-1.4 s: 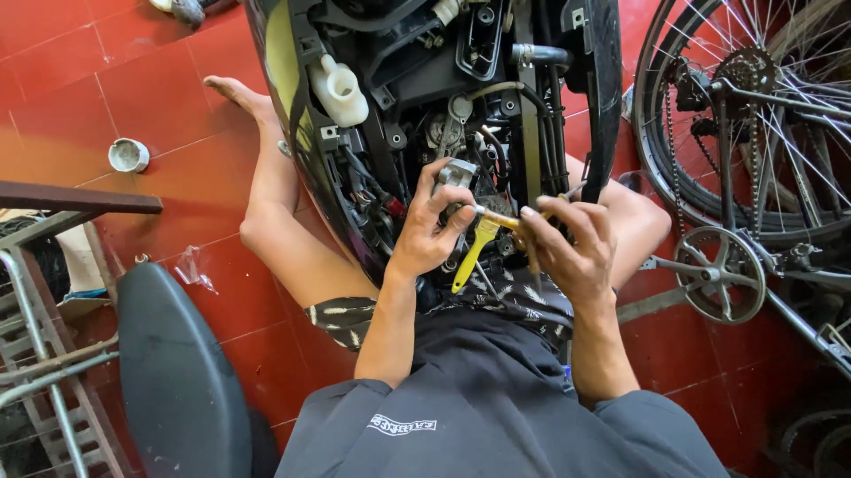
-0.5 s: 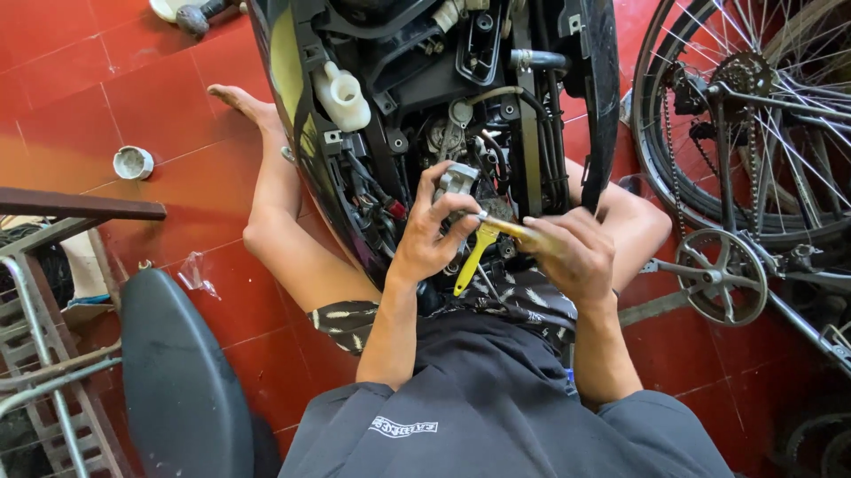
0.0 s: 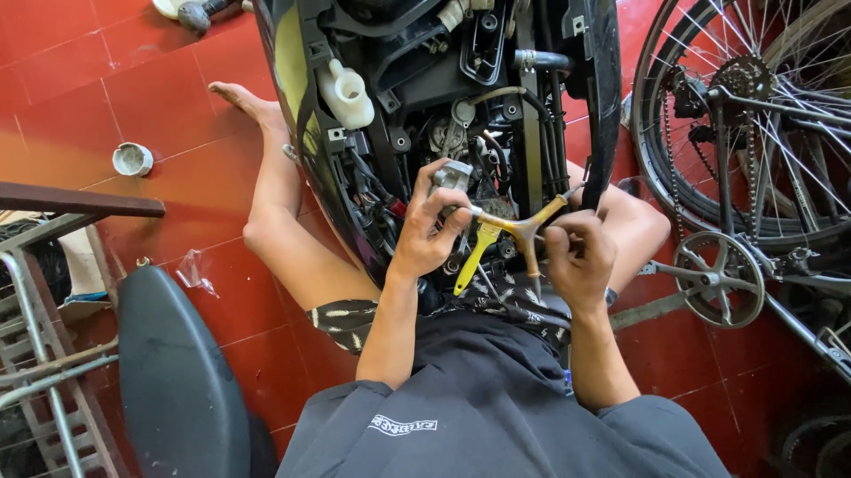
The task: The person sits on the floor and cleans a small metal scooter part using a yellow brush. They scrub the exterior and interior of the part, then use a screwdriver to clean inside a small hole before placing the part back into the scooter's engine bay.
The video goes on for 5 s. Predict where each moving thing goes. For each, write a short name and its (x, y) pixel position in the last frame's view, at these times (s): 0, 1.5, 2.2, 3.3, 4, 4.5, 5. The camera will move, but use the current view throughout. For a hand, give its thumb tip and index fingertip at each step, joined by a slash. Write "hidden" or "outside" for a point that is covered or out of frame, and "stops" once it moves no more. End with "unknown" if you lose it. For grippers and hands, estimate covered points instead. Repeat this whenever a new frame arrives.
small silver metal scooter part: (453, 179) (455, 183) (455, 190) (466, 173) (456, 160) (455, 166) (435, 192)
Y-shaped socket wrench: (525, 230) (519, 245) (531, 239) (535, 221) (526, 200) (523, 215) (517, 221)
left hand: (473, 211)/(476, 206) (445, 206)/(474, 209) (480, 226)/(487, 211) (472, 197)/(488, 183) (440, 175)/(473, 163) (444, 176)/(467, 161) (404, 173)/(439, 166)
right hand: (553, 222)/(553, 231) (505, 247)/(509, 233) (539, 224)/(533, 247) (521, 218)/(522, 230) (528, 198)/(519, 208) (510, 218)/(512, 204) (512, 218)/(508, 204)

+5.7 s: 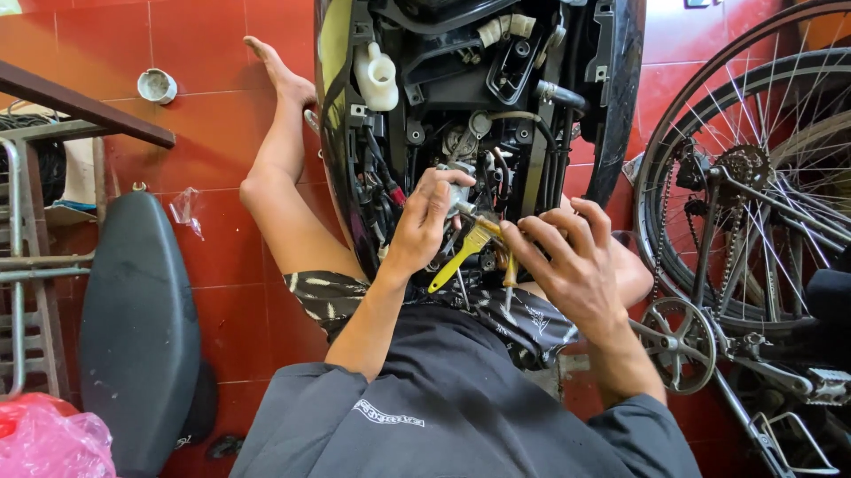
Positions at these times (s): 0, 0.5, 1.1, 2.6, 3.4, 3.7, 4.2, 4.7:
small silver metal scooter part: (457, 190) (459, 191) (475, 209) (467, 199) (453, 188) (463, 196) (467, 201) (471, 200)
Y-shaped socket wrench: (509, 238) (515, 237) (522, 240) (529, 250) (526, 226) (526, 247) (529, 252) (529, 259)
left hand: (441, 185)/(469, 183) (446, 191)/(473, 177) (470, 201)/(486, 200) (487, 238)/(490, 222) (473, 208)/(472, 203) (488, 224)/(484, 216) (494, 241)/(488, 224) (472, 215)/(499, 211)
right hand: (523, 232)/(504, 227) (505, 244)/(499, 225) (515, 239)/(510, 224) (528, 241)/(509, 236) (507, 237)/(515, 219) (502, 247)/(503, 222) (506, 248)/(494, 233) (519, 237)/(497, 244)

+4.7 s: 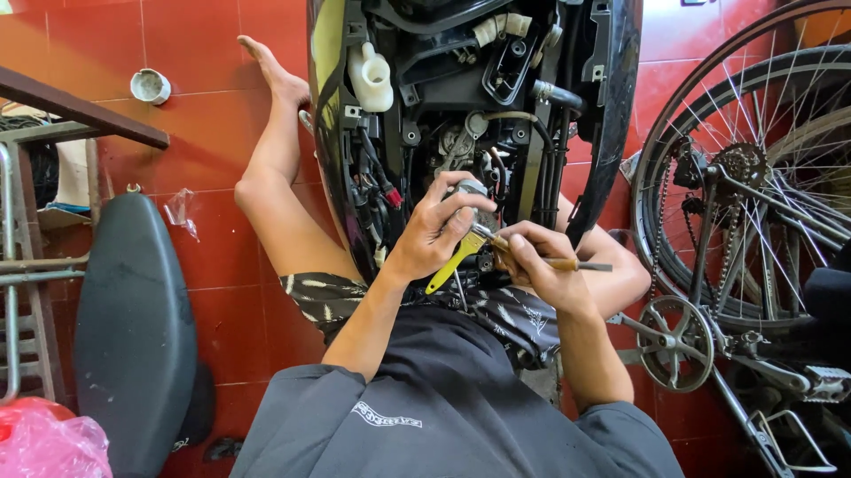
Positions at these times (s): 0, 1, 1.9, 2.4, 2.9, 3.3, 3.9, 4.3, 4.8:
small silver metal scooter part: (467, 198) (463, 222) (460, 214) (460, 213) (457, 207) (465, 207) (444, 209) (446, 208) (449, 204)
Y-shaped socket wrench: (525, 256) (513, 257) (514, 257) (515, 257) (513, 257) (519, 266) (526, 256) (513, 257) (515, 241)
left hand: (468, 212)/(495, 208) (465, 191)/(483, 193) (461, 203)/(484, 197) (459, 204)/(481, 199) (459, 195)/(477, 185) (474, 199)/(487, 187) (440, 176)/(463, 169) stops
right hand: (515, 234)/(494, 242) (490, 246)/(488, 234) (493, 248)/(493, 236) (493, 244)/(487, 233) (490, 248)/(486, 232) (509, 258)/(502, 240) (498, 252)/(497, 232) (490, 244)/(488, 237) (492, 236)/(482, 217)

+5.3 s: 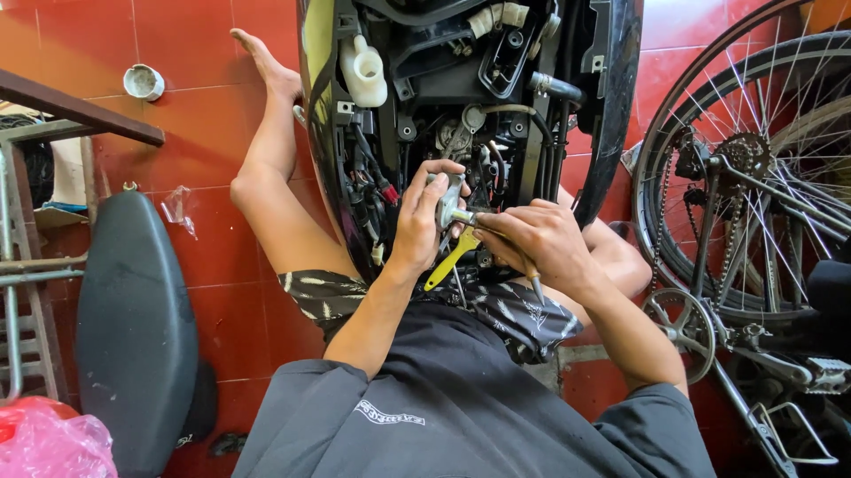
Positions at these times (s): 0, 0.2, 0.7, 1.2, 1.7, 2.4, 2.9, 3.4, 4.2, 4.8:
small silver metal scooter part: (447, 200) (448, 201) (426, 196) (444, 201) (433, 189) (397, 191) (386, 192) (411, 191) (451, 186) (462, 165)
Y-shaped socket wrench: (512, 236) (513, 237) (531, 246) (498, 232) (508, 225) (474, 240) (458, 243) (458, 244) (480, 246) (480, 246)
black plastic cover: (504, 60) (504, 60) (504, 60) (504, 60) (504, 60) (504, 60) (504, 60) (504, 60) (504, 60) (532, 59)
left hand: (442, 173)/(460, 168) (441, 174)/(459, 168) (412, 167)/(441, 152) (433, 183)/(456, 162) (449, 197)/(443, 155) (369, 170)/(409, 144) (359, 174)/(395, 150) (392, 173)/(420, 151) (452, 181)/(464, 152) (466, 164)/(467, 106)
right hand: (483, 231)/(481, 220) (483, 232)/(481, 221) (497, 234)/(482, 212) (459, 222)/(464, 207) (486, 213)/(474, 213) (460, 246)/(472, 207) (460, 252)/(457, 216) (459, 255)/(450, 220) (513, 164)/(526, 133) (513, 99)/(531, 67)

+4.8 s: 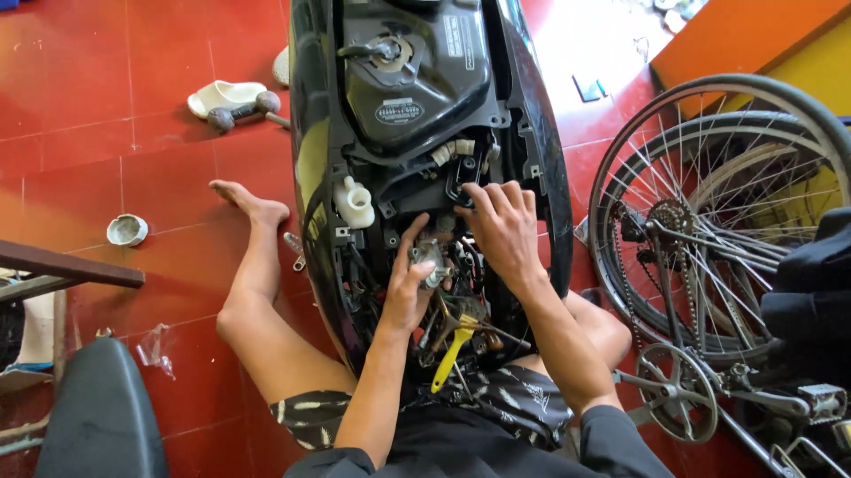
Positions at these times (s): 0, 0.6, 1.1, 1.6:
small silver metal scooter part: (427, 260) (437, 240) (422, 252) (417, 262)
black plastic cover: (464, 177) (459, 191) (465, 151) (416, 53)
left hand: (429, 258)/(423, 215) (448, 242)/(435, 192) (426, 252)/(424, 208) (413, 263)/(417, 230)
right hand: (456, 205)/(464, 182) (459, 223)/(465, 206) (477, 191)/(475, 169) (432, 99)/(429, 52)

